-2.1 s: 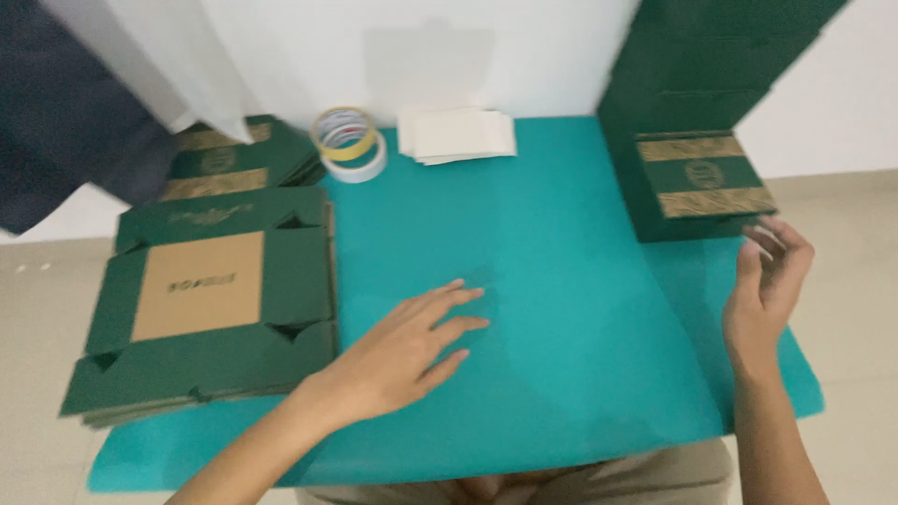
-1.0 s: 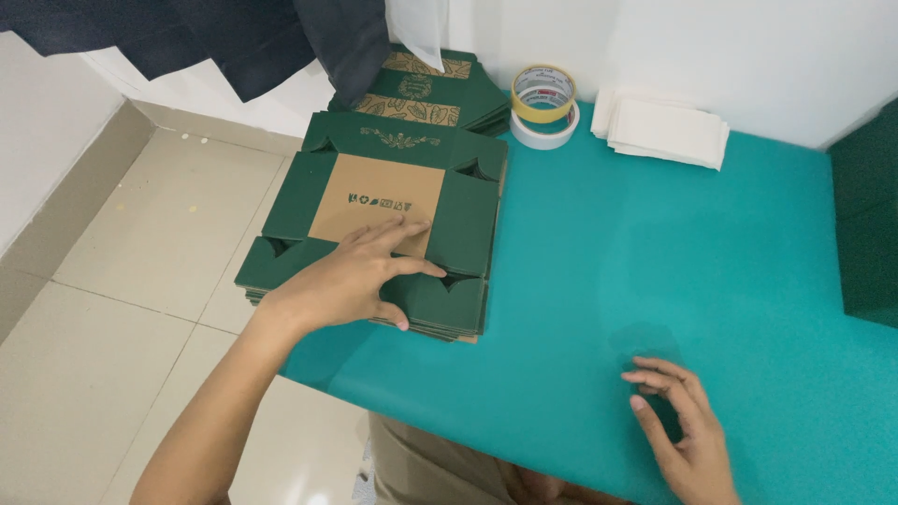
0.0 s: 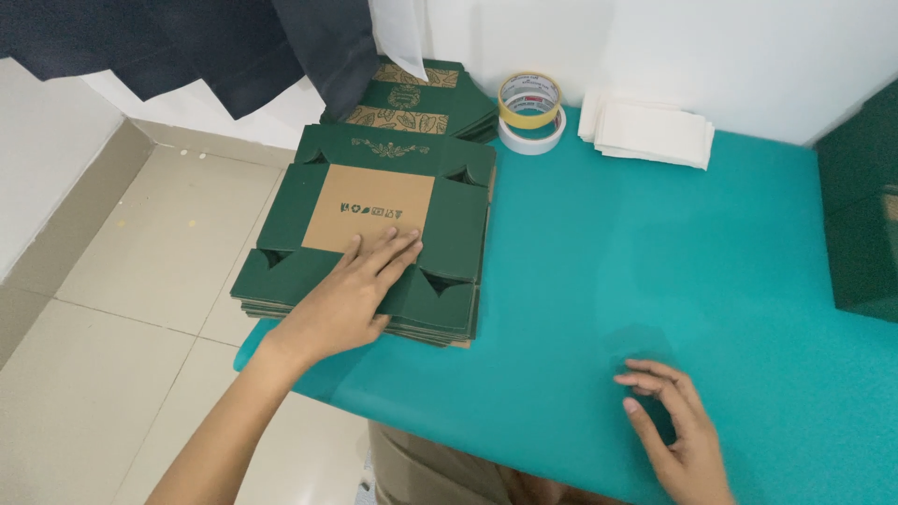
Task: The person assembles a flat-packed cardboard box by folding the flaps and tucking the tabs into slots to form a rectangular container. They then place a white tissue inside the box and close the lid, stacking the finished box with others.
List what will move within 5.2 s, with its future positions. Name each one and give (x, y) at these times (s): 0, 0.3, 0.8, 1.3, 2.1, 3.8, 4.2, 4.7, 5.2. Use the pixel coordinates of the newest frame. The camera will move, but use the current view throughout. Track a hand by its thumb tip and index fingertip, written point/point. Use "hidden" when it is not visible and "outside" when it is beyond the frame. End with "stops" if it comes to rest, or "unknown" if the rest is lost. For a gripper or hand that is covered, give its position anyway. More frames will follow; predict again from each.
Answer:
green and brown flat cardboard box blank: (380, 177) (374, 168) (375, 166) (376, 148) (359, 182) (656, 315) (645, 315) (632, 301) (638, 297)
left hand: (384, 315)/(419, 243) (326, 269)/(384, 230) (312, 278)/(375, 245) (295, 242)/(359, 215) (276, 306)/(349, 274) outside/(619, 483) (538, 442)/(581, 409) (554, 390)/(569, 350) (542, 387)/(589, 348)
right hand: (628, 401)/(616, 378) (631, 404)/(619, 381) (635, 402)/(621, 380) (637, 403)/(622, 382) (638, 406)/(623, 382) (671, 468)/(671, 404) (675, 491)/(658, 437) (682, 413)/(667, 390) (666, 404)/(675, 346)

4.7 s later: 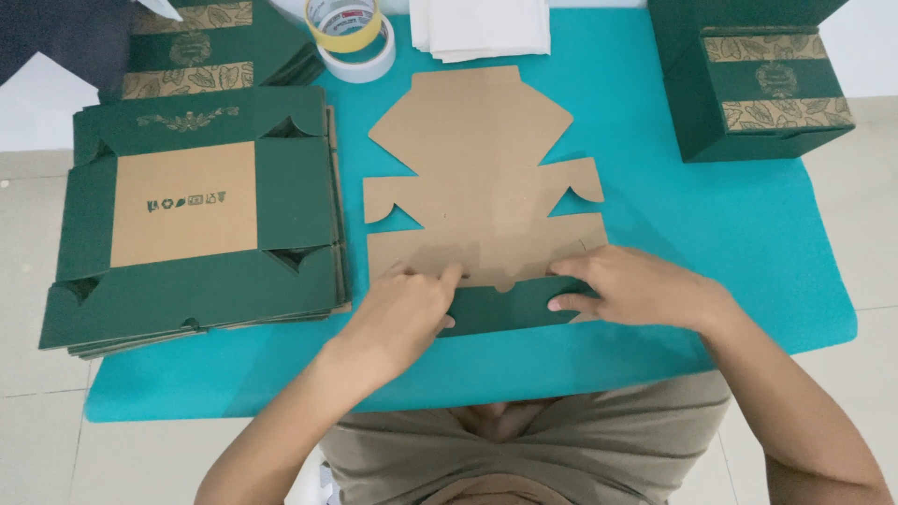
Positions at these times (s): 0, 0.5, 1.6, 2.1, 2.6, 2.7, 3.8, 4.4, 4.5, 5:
green and brown flat cardboard box blank: (481, 213) (483, 210) (482, 207) (483, 209) (485, 211) (485, 215) (498, 207) stops
left hand: (445, 322)/(452, 278) (430, 323)/(462, 272) (486, 369)/(490, 312) (472, 372)/(475, 315) (484, 353)/(464, 275) (493, 371)/(466, 273) (448, 209)/(444, 175) (442, 215)/(448, 182) (447, 234)/(454, 191) (477, 254)/(456, 193)
right hand: (558, 305)/(545, 287) (545, 301)/(541, 244) (510, 369)/(514, 309) (532, 360)/(532, 308) (535, 347)/(545, 304) (533, 352)/(528, 281) (559, 196)/(541, 177) (547, 202)/(540, 177) (544, 207)/(534, 176) (486, 233)/(479, 183)

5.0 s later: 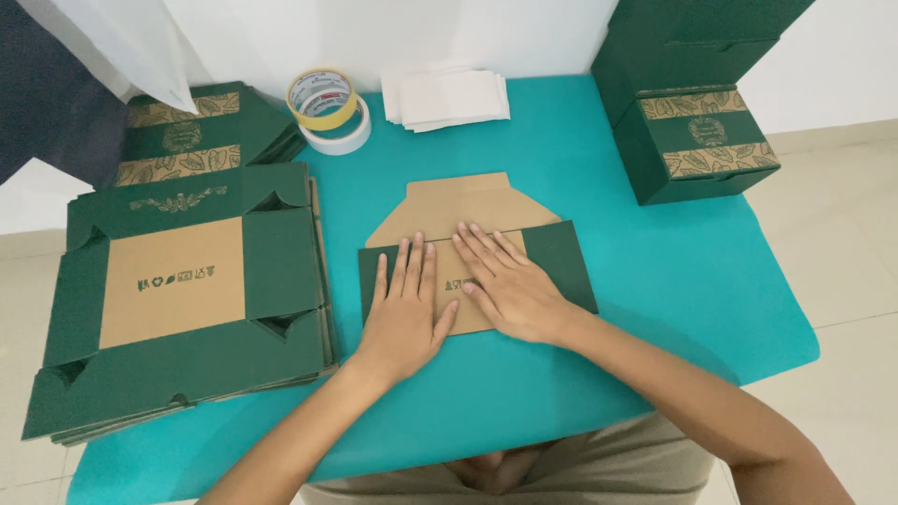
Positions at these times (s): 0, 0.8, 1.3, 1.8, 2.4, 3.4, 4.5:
green and brown flat cardboard box blank: (471, 262) (480, 285) (465, 297) stops
left hand: (457, 305)/(433, 250) (450, 274)/(453, 237) (484, 281)/(473, 228) (485, 289)/(474, 232) (485, 290)/(472, 232) (486, 290)/(473, 233) (495, 305)/(500, 310)
right hand: (464, 285)/(454, 239) (519, 326)/(535, 287) (479, 367)/(499, 318) (566, 254)/(556, 235) (544, 285)/(517, 248) (543, 324)/(525, 282) (535, 321)/(551, 316)

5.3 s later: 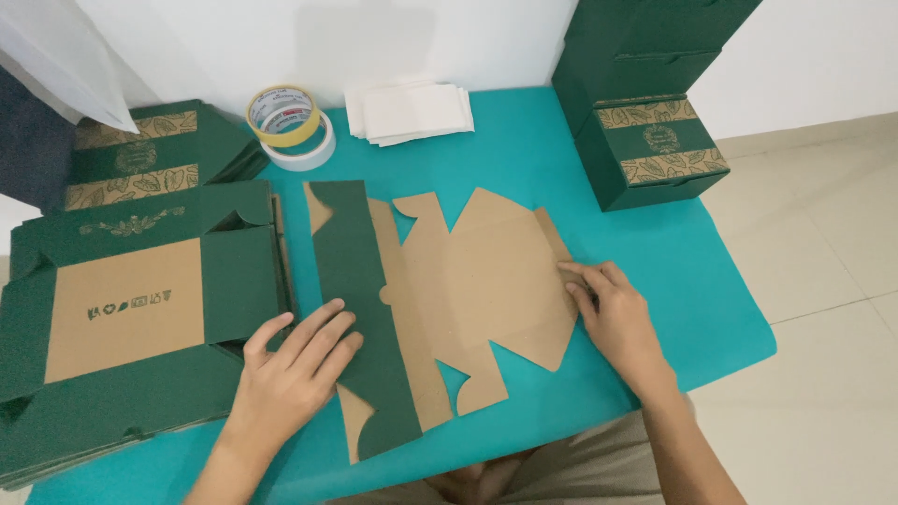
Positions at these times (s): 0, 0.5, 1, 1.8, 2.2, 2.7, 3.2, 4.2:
left hand: (339, 342)/(352, 339) (330, 370)/(351, 354) (516, 368)/(504, 320) (511, 329)/(498, 307) (485, 325)/(505, 317) (467, 337)/(475, 287) (461, 338)/(471, 288) (408, 418)/(369, 360)
right hand: (571, 288)/(562, 264) (585, 294)/(577, 267) (579, 329)/(560, 304) (562, 303)/(565, 291) (564, 319)/(559, 309) (533, 367)/(519, 327) (545, 359)/(529, 322) (587, 341)/(575, 310)

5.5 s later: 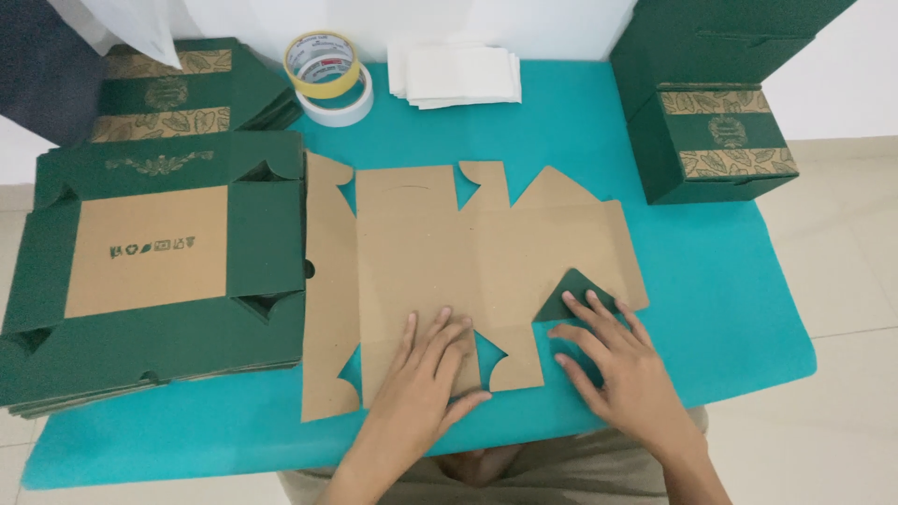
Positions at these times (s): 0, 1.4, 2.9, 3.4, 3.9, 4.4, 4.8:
green and brown flat cardboard box blank: (470, 269) (466, 267) (495, 261) stops
left hand: (492, 394)/(471, 342) (496, 394)/(469, 316) (444, 397)/(422, 329) (426, 384)/(423, 328) (393, 379)/(413, 330) (404, 381)/(412, 327) (401, 370)/(412, 320)
right hand: (557, 361)/(548, 335) (491, 372)/(489, 317) (599, 315)/(588, 285) (550, 368)/(525, 348) (540, 368)/(515, 338) (519, 353)/(500, 312) (514, 361)/(501, 320)

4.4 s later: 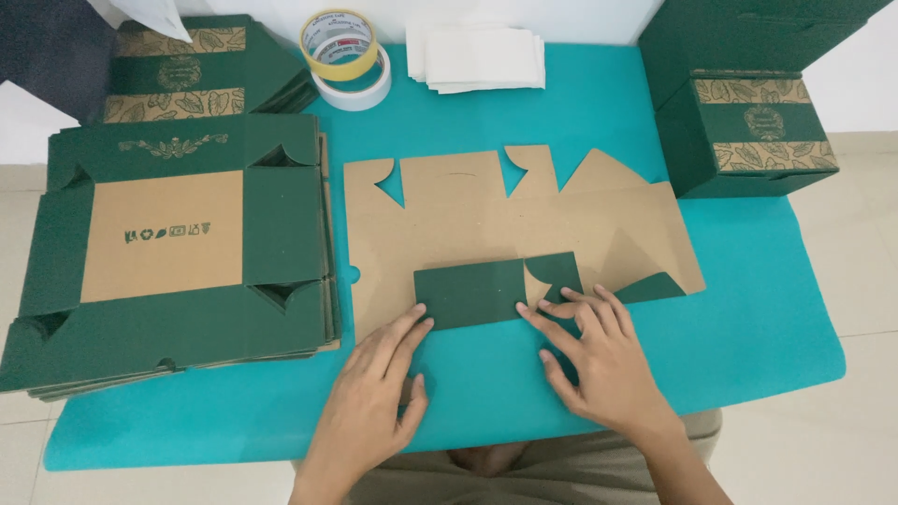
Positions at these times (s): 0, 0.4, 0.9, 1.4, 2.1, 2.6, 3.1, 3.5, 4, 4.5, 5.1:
green and brown flat cardboard box blank: (515, 252) (514, 252) (512, 250) (510, 250) (512, 249) (515, 250) (516, 247) (514, 246) (516, 240) (525, 243) (549, 222)
left hand: (423, 376)/(431, 320) (420, 364)/(432, 313) (405, 366)/(428, 314) (401, 368)/(424, 311) (414, 407)/(384, 333) (386, 312)/(367, 273) (388, 379)/(389, 333) (383, 379)/(371, 333) (363, 370)/(358, 330) (376, 328)/(365, 300) (428, 113)/(445, 104)
right hand: (540, 350)/(521, 308) (535, 358)/(522, 316) (499, 367)/(495, 320) (460, 375)/(450, 327) (446, 375)/(430, 330) (443, 373)/(413, 335) (449, 367)/(414, 331) (449, 369)/(412, 331) (520, 368)/(490, 338) (664, 315)/(669, 299) (528, 377)/(535, 362)

